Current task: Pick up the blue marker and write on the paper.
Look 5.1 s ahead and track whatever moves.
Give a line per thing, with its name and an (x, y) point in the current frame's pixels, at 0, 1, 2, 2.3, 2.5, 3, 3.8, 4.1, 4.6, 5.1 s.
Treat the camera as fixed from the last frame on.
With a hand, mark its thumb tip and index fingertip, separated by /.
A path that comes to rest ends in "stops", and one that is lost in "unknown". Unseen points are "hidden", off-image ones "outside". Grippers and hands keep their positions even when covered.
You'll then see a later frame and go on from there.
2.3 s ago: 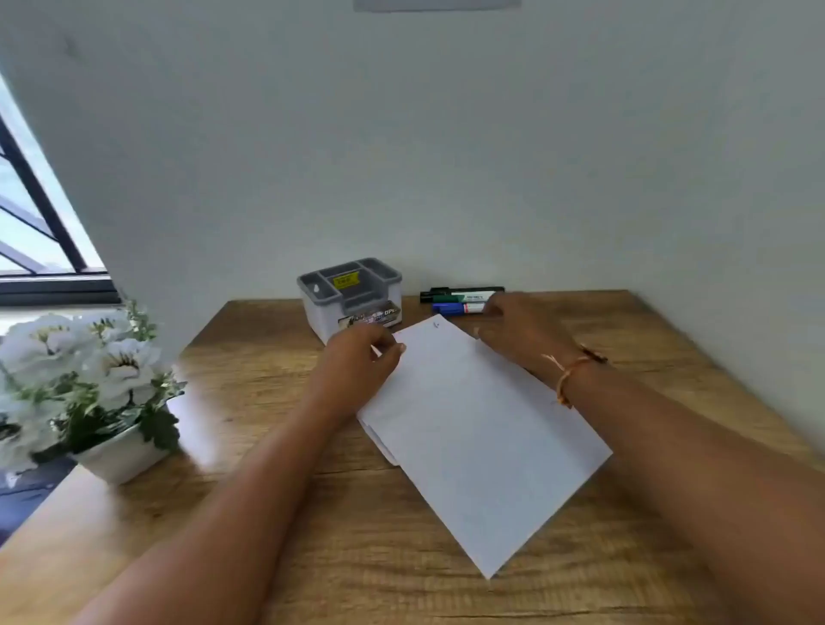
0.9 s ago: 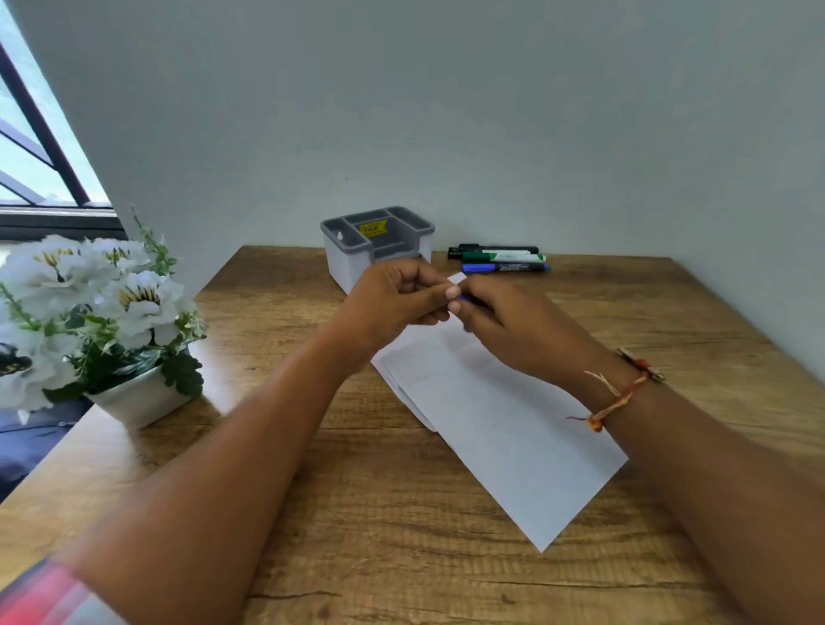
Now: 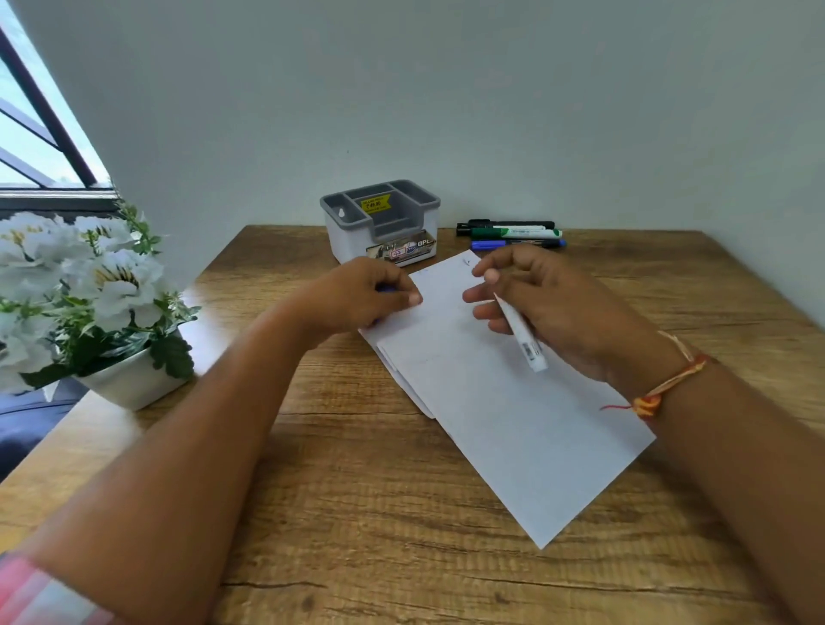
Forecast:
white-barrelled blue marker: (517, 327) (457, 325) (450, 326) (456, 326) (458, 323) (462, 322) (466, 321) (462, 327) (469, 325) (468, 323)
wide blue marker cap: (387, 287) (379, 314) stops
left hand: (412, 302)/(418, 307) (397, 336)/(419, 328) stops
right hand: (495, 268)/(473, 267) (412, 326)/(401, 330) (413, 337)/(413, 339) (417, 342)/(420, 343) (420, 335)/(424, 343) (424, 334)/(422, 329) (427, 334)/(431, 336) (423, 340)/(429, 339) (430, 337)/(436, 337) (430, 334)/(436, 336)

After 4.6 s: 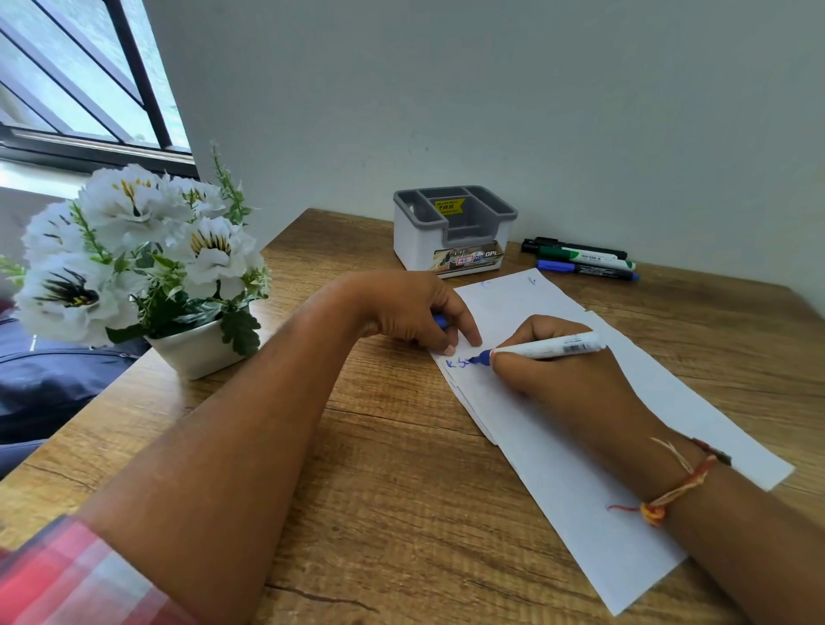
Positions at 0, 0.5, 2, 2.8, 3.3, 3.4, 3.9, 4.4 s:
white-barrelled blue marker: (540, 349) (541, 347) (545, 349) (558, 343) (560, 346) stops
right hand: (496, 354)/(501, 355) (497, 352)/(502, 355) (504, 351)/(511, 354) (513, 347)/(523, 355) (514, 347)/(526, 354) stops

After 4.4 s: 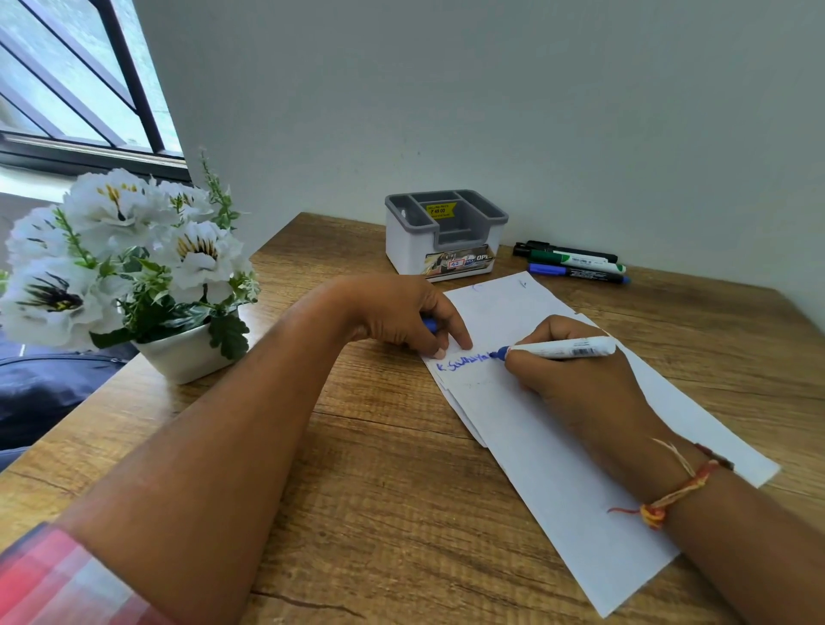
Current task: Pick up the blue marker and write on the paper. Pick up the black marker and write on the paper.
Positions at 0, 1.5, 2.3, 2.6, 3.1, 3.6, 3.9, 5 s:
white-barrelled blue marker: (554, 349) (583, 317) (570, 307) (571, 306) (483, 214) (450, 229) stops
black-barrelled marker: (584, 273) (584, 273) (584, 273) (584, 273) (584, 273) (584, 273) (584, 273) (590, 252)
wide blue marker cap: (431, 323) (444, 272) (495, 274) (508, 282) (439, 191) (441, 214) stops
slim blue marker cap: (547, 269) (547, 269) (547, 269) (547, 269) (547, 269) (547, 269) (547, 269) (563, 241)
left hand: (445, 351)/(475, 345) (454, 258)/(477, 257) (496, 255)/(507, 265) (508, 268)/(516, 270) (446, 186)/(423, 179) (443, 212)/(444, 207) (447, 226)/(446, 211) (513, 276)/(504, 269)
right hand: (511, 350)/(518, 355) (547, 302)/(545, 293) (552, 296)/(542, 276) (556, 292)/(545, 279) (548, 277)/(541, 263) (536, 298)/(534, 287) (530, 305)/(526, 297) (585, 249)/(585, 250)

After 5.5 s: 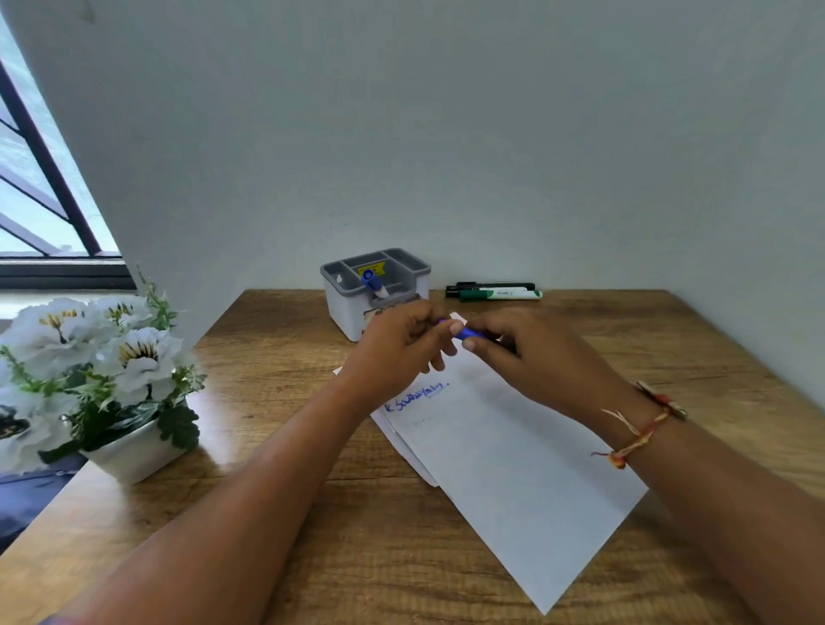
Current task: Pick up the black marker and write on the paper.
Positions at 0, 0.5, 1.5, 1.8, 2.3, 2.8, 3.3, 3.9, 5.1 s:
black-barrelled marker: (492, 338) (486, 341) (510, 353) (504, 363) (506, 358) (501, 364) (494, 371) (500, 367) (502, 364)
slim blue marker cap: (467, 332) (459, 333) (406, 365) (405, 364) (405, 365) stops
left hand: (457, 321)/(459, 332) (449, 322)/(454, 333) (443, 400)/(441, 372) (443, 403)/(447, 365) (442, 403)/(446, 368) (434, 374)/(440, 370) stops
right hand: (466, 335)/(458, 338) (460, 335)/(452, 350) (469, 339)/(452, 356) (464, 363)/(453, 363) (463, 362)/(454, 366) (463, 374)/(450, 372) (458, 382)/(447, 379) (464, 378)/(456, 381) (467, 376)/(457, 376)

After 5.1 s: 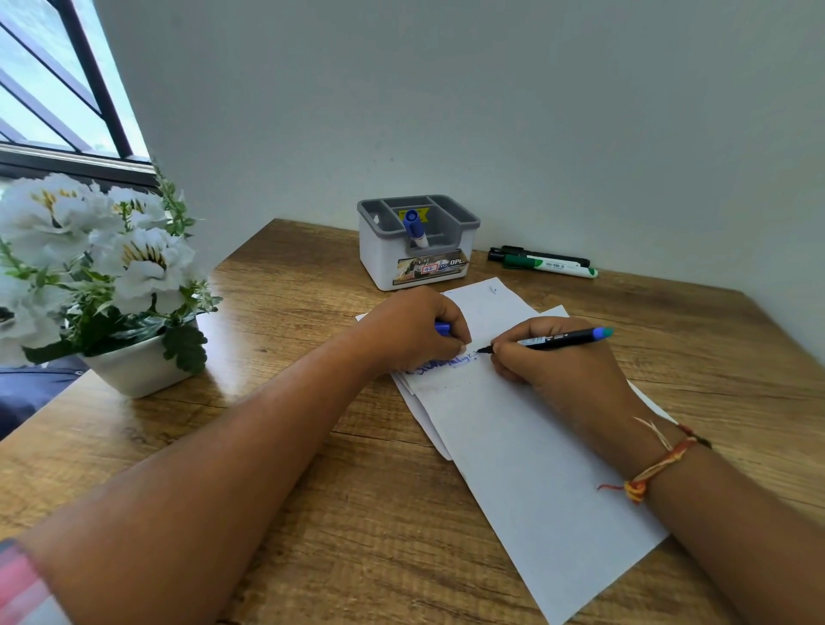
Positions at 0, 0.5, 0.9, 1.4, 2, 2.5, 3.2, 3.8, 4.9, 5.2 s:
black-barrelled marker: (547, 341) (549, 341) (551, 341) (552, 340) (558, 339) (555, 340) (558, 338) stops
right hand: (504, 348)/(493, 346) (507, 348)/(495, 349) (507, 349)/(498, 353) (510, 348)/(502, 352) (511, 342)/(507, 341) (508, 349)/(505, 346) (513, 348)/(509, 349) (514, 345)/(510, 344) stops

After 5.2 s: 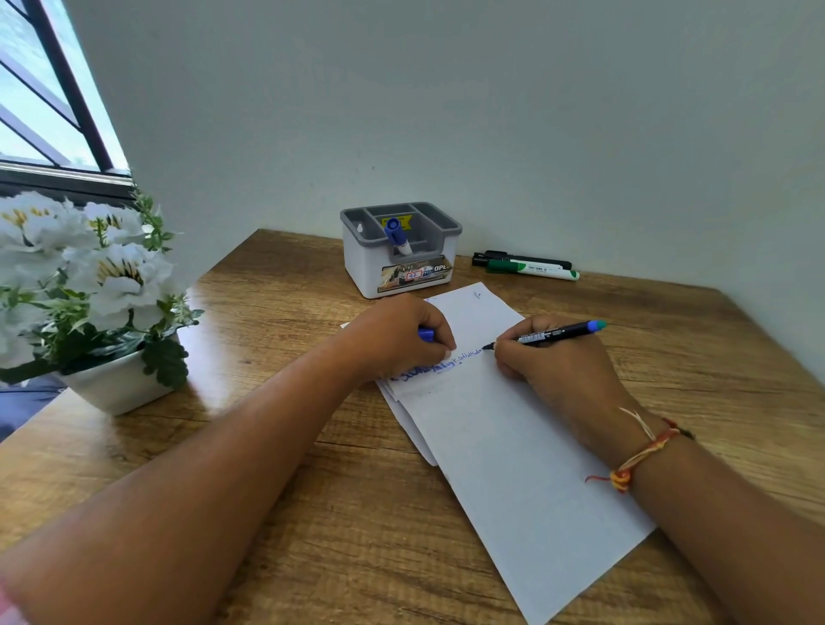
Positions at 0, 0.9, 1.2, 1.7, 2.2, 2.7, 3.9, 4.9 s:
black-barrelled marker: (545, 336) (557, 328) (556, 320) (548, 316) (550, 317) (541, 314) (520, 269) (451, 221)
slim blue marker cap: (425, 335) (414, 297) (408, 283) (444, 286) (444, 280) (459, 284) (541, 208) (466, 207)
left hand: (447, 349)/(459, 345) (438, 293)/(446, 301) (409, 256)/(431, 258) (434, 265)/(452, 272) (431, 264)/(453, 274) (443, 265)/(461, 272) (432, 278)/(427, 275) (430, 289)/(424, 274)
right hand: (503, 348)/(498, 346) (507, 328)/(506, 320) (516, 304)/(499, 299) (522, 300)/(499, 285) (525, 301)/(504, 291) (517, 303)/(515, 301) (527, 262)/(511, 240) (455, 214)/(466, 204)

